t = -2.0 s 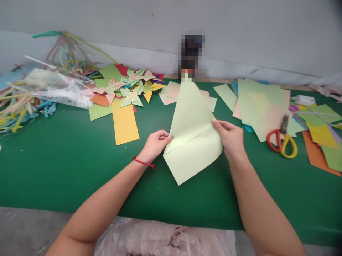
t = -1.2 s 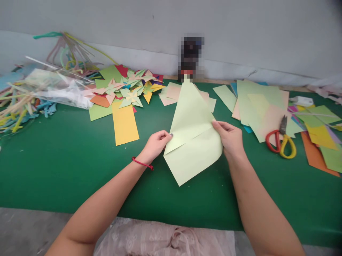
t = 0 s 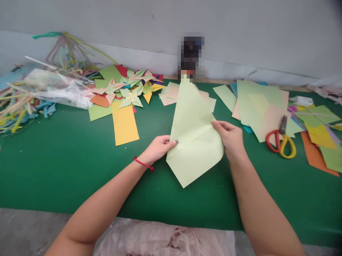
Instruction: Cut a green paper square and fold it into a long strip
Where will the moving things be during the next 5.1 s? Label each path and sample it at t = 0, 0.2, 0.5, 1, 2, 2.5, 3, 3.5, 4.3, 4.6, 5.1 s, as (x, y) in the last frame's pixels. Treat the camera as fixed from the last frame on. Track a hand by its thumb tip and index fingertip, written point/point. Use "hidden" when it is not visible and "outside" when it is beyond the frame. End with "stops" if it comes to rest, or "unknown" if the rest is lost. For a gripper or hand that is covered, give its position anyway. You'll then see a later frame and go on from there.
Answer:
folded light green paper sheet: (193, 134) (195, 133) (197, 132) (193, 146) (189, 149) (192, 136) (193, 134) (186, 119) (188, 120) (190, 120) (191, 124)
scissors with red and yellow handles: (282, 137) (282, 137) (282, 137) (282, 137) (282, 137) (290, 131) (297, 134) (325, 121) (249, 118) (246, 118) (251, 119)
left hand: (180, 141)/(181, 145) (179, 141)/(177, 147) (177, 139)/(169, 150) (177, 133)/(180, 132) (177, 142)/(174, 150) (178, 137)/(171, 151) (179, 136)/(174, 149) (175, 128)/(171, 137) (175, 124)/(171, 136) (177, 128)/(174, 133) (181, 143)/(181, 141)
right hand: (214, 123)/(211, 122) (216, 122)/(215, 121) (218, 121)/(217, 121) (208, 127)/(206, 127) (222, 125)/(216, 127) (273, 136)/(280, 135) (276, 137)/(293, 135) (268, 115)/(283, 111) (224, 124)/(229, 119) (220, 126)/(229, 117) (223, 125)/(232, 116)

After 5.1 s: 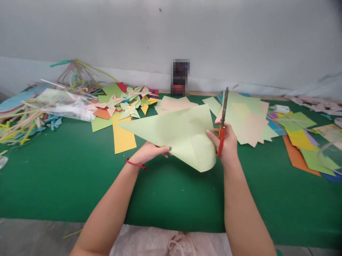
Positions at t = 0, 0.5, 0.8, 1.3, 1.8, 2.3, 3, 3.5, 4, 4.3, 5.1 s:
folded light green paper sheet: (180, 132) (178, 121) (175, 92) (150, 66) (153, 69) (164, 72) stops
scissors with red and yellow handles: (222, 127) (224, 126) (225, 124) (195, 131) stops
left hand: (172, 149)/(173, 147) (169, 135)/(169, 134) (172, 108)/(171, 115) (151, 89)/(152, 99) (154, 91)/(156, 101) (163, 97)/(160, 109) (163, 97)/(161, 108) stops
right hand: (206, 132)/(214, 125) (212, 128)/(217, 122) (216, 125)/(212, 123) (195, 137)/(186, 134) (192, 134)/(187, 138) stops

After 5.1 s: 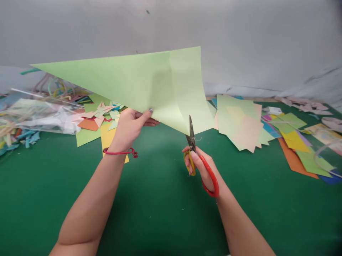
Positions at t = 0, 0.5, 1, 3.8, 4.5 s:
folded light green paper sheet: (154, 83) (154, 83) (154, 83) (162, 87) (164, 90)
left hand: (155, 110)/(156, 122) (155, 110)/(155, 122) (154, 110)/(154, 122) (158, 114)/(161, 127) (159, 116)/(161, 128)
right hand: (191, 150)/(184, 154) (190, 150)/(184, 154) (190, 151)/(184, 155) (187, 151)/(182, 145) (188, 150)/(182, 147)

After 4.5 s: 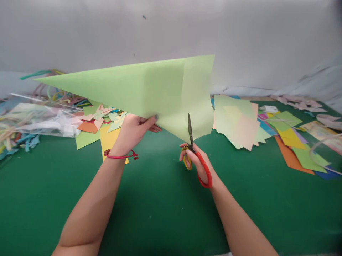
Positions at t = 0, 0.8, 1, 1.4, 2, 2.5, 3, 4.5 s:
left hand: (157, 118)/(160, 129) (158, 118)/(159, 129) (158, 117)/(159, 125) (158, 116)/(158, 126) (156, 115)/(157, 122) (157, 117)/(159, 126) (158, 117)/(159, 127) (158, 116)/(160, 128)
right hand: (186, 150)/(181, 147) (187, 149)/(181, 148) (187, 150)/(181, 148) (186, 151)/(180, 148) (186, 152)/(181, 148) (187, 150)/(182, 148) (187, 150)/(182, 150) (185, 149)/(185, 156)

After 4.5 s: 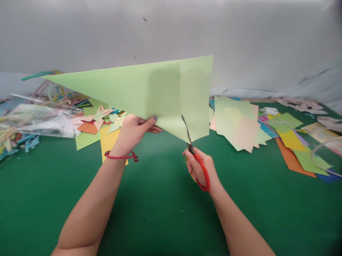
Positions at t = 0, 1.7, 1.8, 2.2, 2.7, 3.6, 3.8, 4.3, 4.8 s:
folded light green paper sheet: (160, 93) (165, 98) stops
left hand: (158, 118)/(160, 130) (163, 124)/(163, 128) (164, 126)/(164, 128) (164, 126)/(163, 130) (161, 125)/(162, 129) (163, 125)/(162, 129) (164, 125)/(164, 128) stops

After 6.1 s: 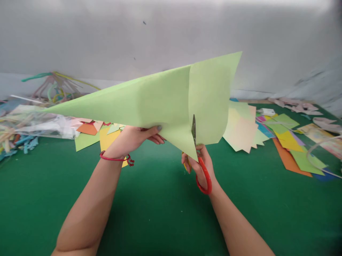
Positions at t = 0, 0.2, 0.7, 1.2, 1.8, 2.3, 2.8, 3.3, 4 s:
right hand: (186, 156)/(194, 155) (186, 157)/(194, 155) (185, 155)/(193, 155) (186, 155)/(193, 155) (187, 154)/(196, 156) (184, 153)/(194, 150) (185, 155)/(190, 149) (183, 155)/(189, 149) (184, 153)/(184, 153)

